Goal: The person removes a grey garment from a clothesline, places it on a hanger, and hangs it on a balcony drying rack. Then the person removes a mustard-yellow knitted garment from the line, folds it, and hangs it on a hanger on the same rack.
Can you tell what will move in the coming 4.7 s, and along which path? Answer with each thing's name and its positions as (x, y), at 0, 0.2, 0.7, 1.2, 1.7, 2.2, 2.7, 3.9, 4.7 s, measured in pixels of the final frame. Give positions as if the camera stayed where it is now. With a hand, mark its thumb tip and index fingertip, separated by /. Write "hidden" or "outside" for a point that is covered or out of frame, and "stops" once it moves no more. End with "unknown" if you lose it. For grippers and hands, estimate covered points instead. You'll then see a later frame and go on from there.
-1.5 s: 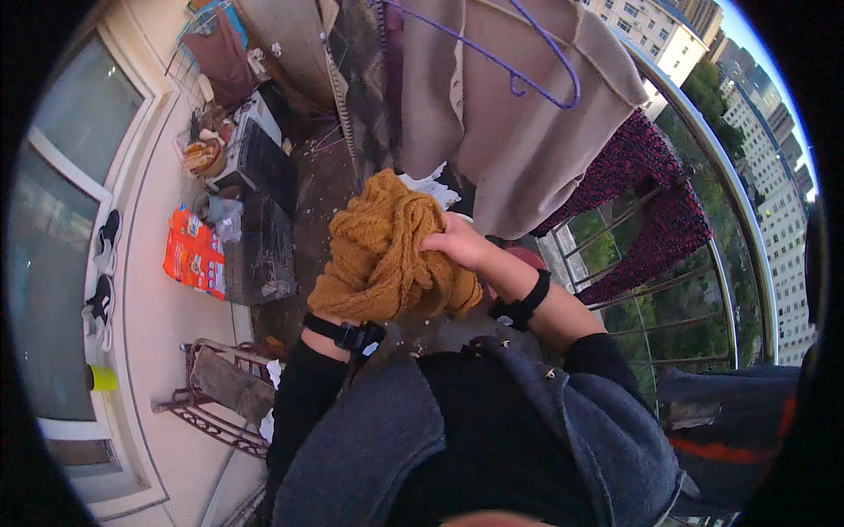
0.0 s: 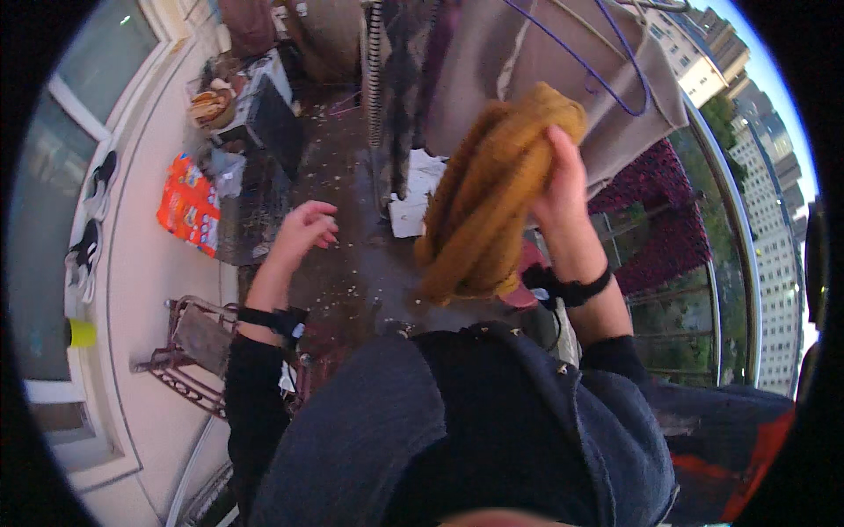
mustard-yellow knitted sweater: (491, 198) (469, 192) (432, 220) (403, 231) (398, 241) (393, 230) (381, 217) (367, 221) (389, 233)
purple wire clothes hanger: (587, 46) (587, 46) (587, 46) (587, 46) outside (596, 0) (524, 174) (462, 248) (448, 219)
left hand: (328, 217)/(331, 208) (418, 213)/(412, 181) (428, 167)/(435, 139) (389, 151)/(398, 128) (379, 165)/(388, 143) (379, 163)/(387, 142) (373, 127)/(372, 115) (362, 143)/(358, 139) (381, 168)/(379, 154)
right hand: (553, 127)/(534, 111) (509, 118)/(501, 102) (431, 186)/(446, 160) (610, 78)/(620, 55) (638, 76)/(616, 63) (676, 106)/(656, 88) (562, 185)/(552, 168) (485, 252)/(468, 244) (443, 202)/(425, 199)

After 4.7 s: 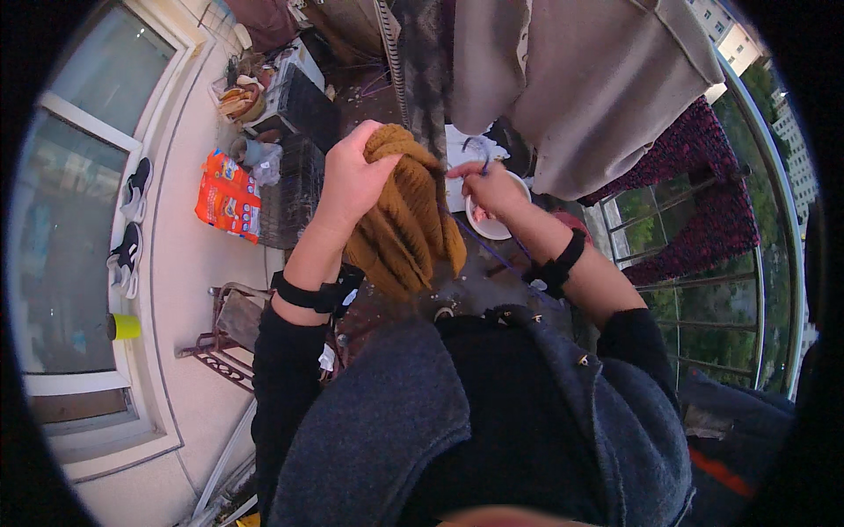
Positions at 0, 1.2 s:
mustard-yellow knitted sweater: (406, 217) (379, 203)
purple wire clothes hanger: (475, 198) (382, 165)
left hand: (392, 152)/(390, 137) (350, 188)/(347, 135)
right hand: (470, 179)/(452, 178) (388, 127)/(370, 112)

